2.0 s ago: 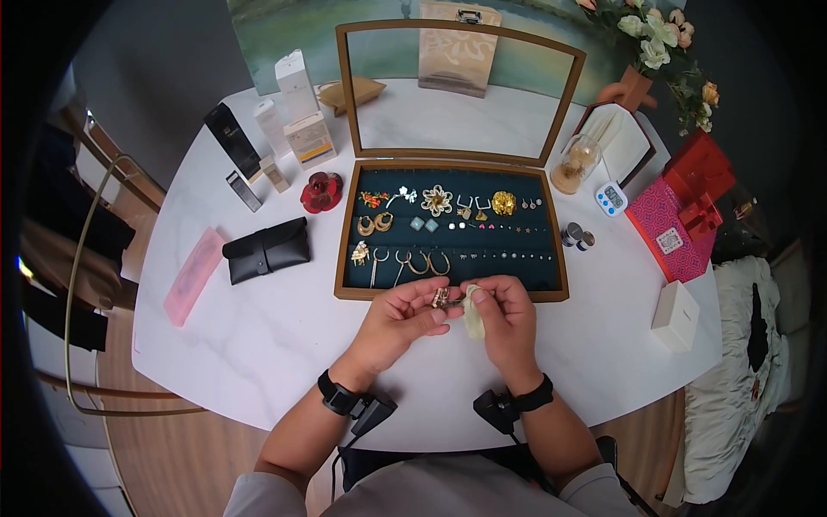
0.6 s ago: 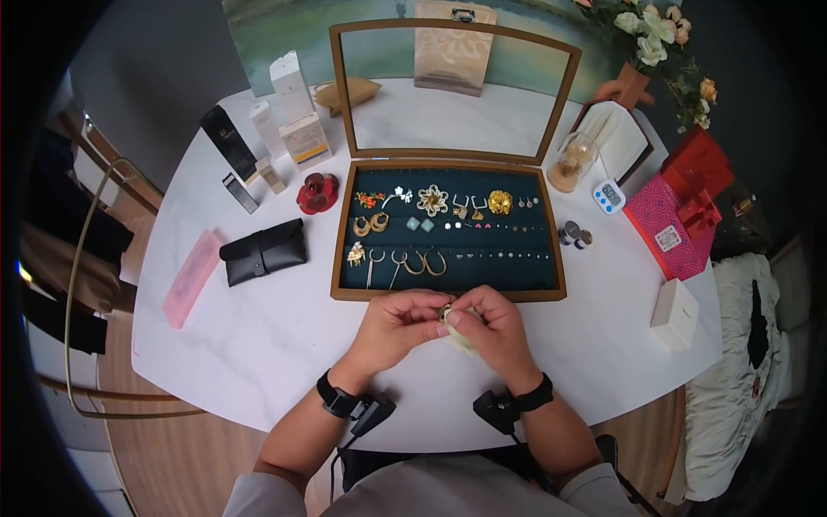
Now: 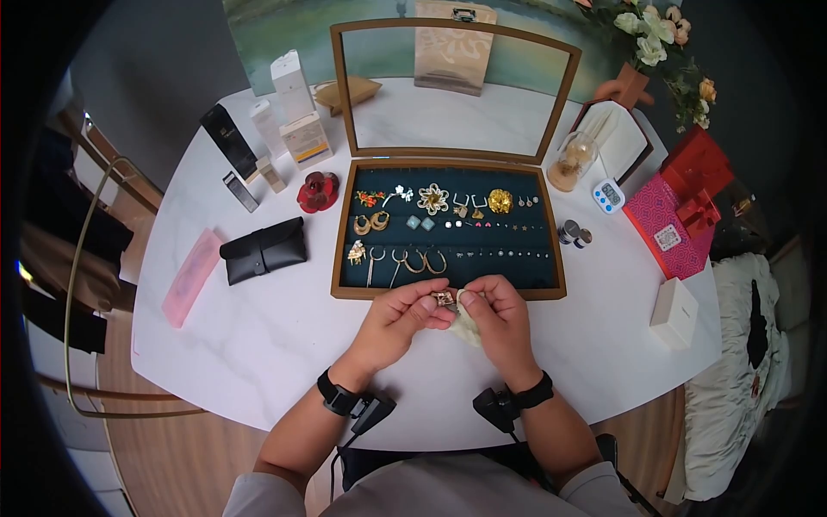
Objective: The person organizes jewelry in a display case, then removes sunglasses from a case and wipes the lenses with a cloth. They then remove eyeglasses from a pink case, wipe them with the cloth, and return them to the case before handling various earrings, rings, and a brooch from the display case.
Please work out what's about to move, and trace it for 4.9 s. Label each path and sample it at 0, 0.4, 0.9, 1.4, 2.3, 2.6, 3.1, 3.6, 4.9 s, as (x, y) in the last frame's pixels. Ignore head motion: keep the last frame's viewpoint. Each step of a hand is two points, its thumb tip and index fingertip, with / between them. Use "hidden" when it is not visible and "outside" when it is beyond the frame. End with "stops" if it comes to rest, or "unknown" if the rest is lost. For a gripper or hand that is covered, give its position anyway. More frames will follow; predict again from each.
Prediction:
rose-gold ring: (443, 299) (443, 302) (438, 306) (441, 308) (438, 293) (444, 305) (443, 310) (423, 289) (435, 301)
left hand: (431, 300)/(447, 283) (436, 306)/(447, 286) (441, 319)/(450, 294) (445, 319)/(454, 295) (429, 299)/(437, 276) (438, 316)/(448, 289) (445, 323)/(454, 299) (423, 296)/(431, 267) (440, 314)/(444, 286)
right hand: (466, 294)/(466, 290) (460, 299)/(460, 294) (449, 309)/(451, 303) (457, 303)/(459, 299) (463, 302)/(463, 296) (461, 300)/(463, 296) (460, 300)/(461, 297) (458, 299)/(458, 294) (453, 300)/(448, 303)

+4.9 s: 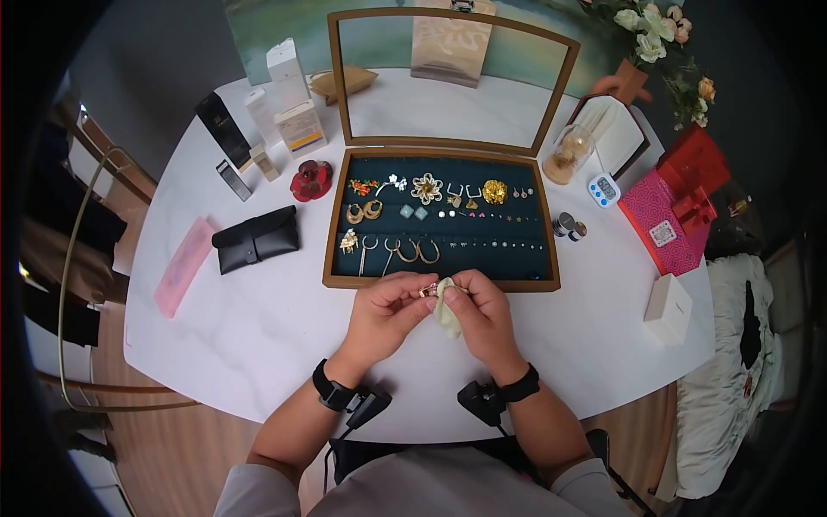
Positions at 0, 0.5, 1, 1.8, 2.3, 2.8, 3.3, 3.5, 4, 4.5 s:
rose-gold ring: (428, 291) (408, 271) (427, 289) (529, 173) (518, 177) (519, 177) (518, 184) (517, 184) (504, 244) (511, 267)
pale yellow cleaning cloth: (446, 311) (447, 308) (424, 332) stops
left hand: (433, 303)/(437, 276) (408, 282)/(407, 259) (424, 303)/(425, 279) (320, 233)/(320, 237) stops
right hand: (446, 290)/(441, 292) (449, 292)/(448, 291) (442, 314)/(442, 284) (539, 174)/(543, 170) (526, 178)/(526, 172) (528, 176)/(524, 169) (524, 185)/(522, 181) (523, 184)/(520, 177) (519, 245)/(518, 241) (528, 246)/(526, 246)

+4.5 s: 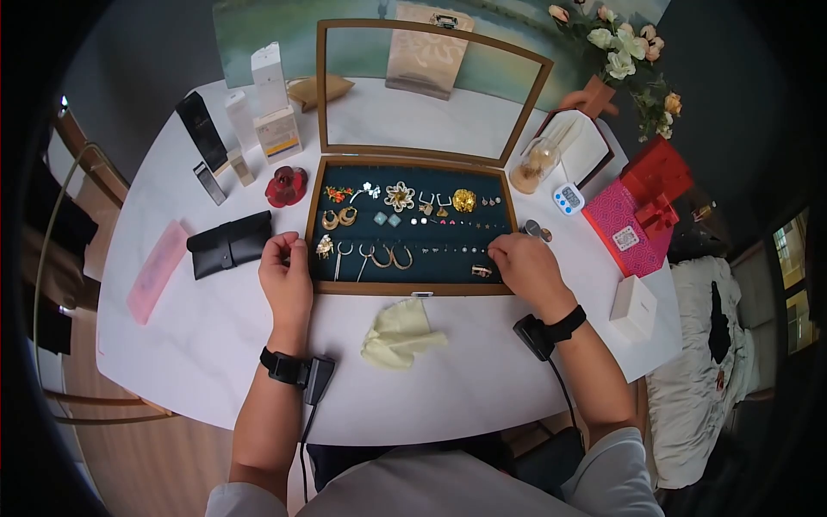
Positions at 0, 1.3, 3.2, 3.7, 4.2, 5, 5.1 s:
right hand: (497, 251)/(495, 252) (488, 277)/(477, 273) (497, 279)/(483, 278) (517, 239)/(517, 231) (518, 253)/(517, 247) (521, 251)/(520, 245) (524, 248)/(523, 244)

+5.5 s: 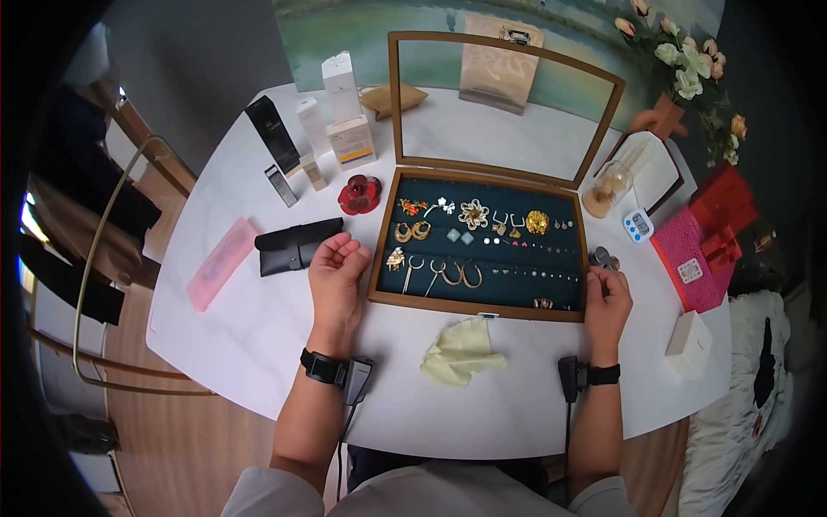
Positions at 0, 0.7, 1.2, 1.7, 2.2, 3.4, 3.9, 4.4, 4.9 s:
black leather glasses case: (296, 247) (296, 247) (296, 247) (296, 247) (310, 244) (314, 269) (286, 268) (286, 268) (311, 246)
red flower-shaped perfume bottle: (360, 195) (360, 195) (360, 195) (360, 195) (360, 195) (360, 195) (363, 193) (360, 205) (350, 211)
left hand: (360, 247)/(349, 234) (367, 256)/(356, 229) (364, 258)/(353, 230) (351, 252)/(341, 228) (296, 249)/(283, 221) (323, 302)/(288, 262) (360, 236)/(363, 196) (361, 227)/(361, 205) (324, 264)/(304, 227)

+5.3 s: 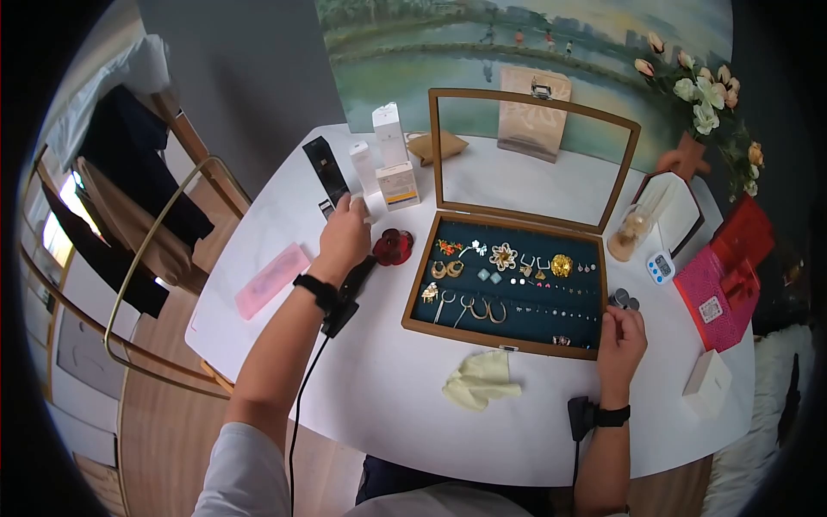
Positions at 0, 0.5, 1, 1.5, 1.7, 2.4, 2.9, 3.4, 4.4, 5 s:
small beige cosmetic bottle: (363, 207) (365, 203) (365, 206) (298, 223) (314, 237) stops
left hand: (362, 227)/(357, 203) (359, 200)/(357, 191) (356, 200)/(354, 188) (294, 214)/(290, 203) (313, 234)/(306, 213) (317, 239)/(298, 205) (367, 249)/(354, 217) (408, 302)/(399, 275) (438, 299)/(433, 274) (437, 253)/(424, 241)

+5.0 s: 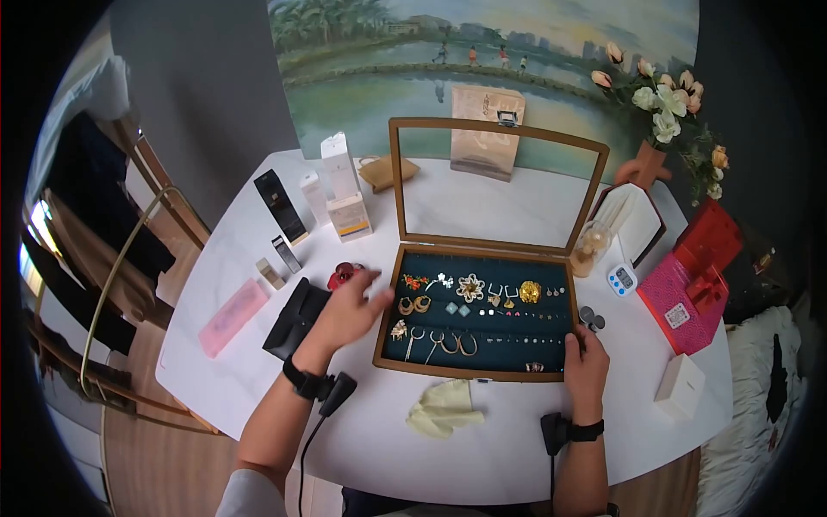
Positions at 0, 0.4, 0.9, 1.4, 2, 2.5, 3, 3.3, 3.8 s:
small brown paper bag: (388, 172) (388, 172) (397, 164) (386, 145) (372, 35) (498, 392) (499, 455) (483, 453) (482, 465)
left hand: (392, 290)/(379, 276) (376, 172)/(383, 181) (382, 163)/(394, 168) (386, 145)/(391, 152) (356, 119)/(358, 106) (421, 430)/(420, 422) (424, 451)/(453, 433) (418, 454)/(432, 429) (422, 464)/(423, 434)
right hand: (573, 336)/(579, 327) (574, 336)/(577, 331) (570, 338)/(575, 330) (569, 338)/(575, 330) (572, 339)/(577, 332) (544, 410)/(556, 377) (544, 467)/(549, 471) (545, 489)/(554, 487) outside/(537, 462)

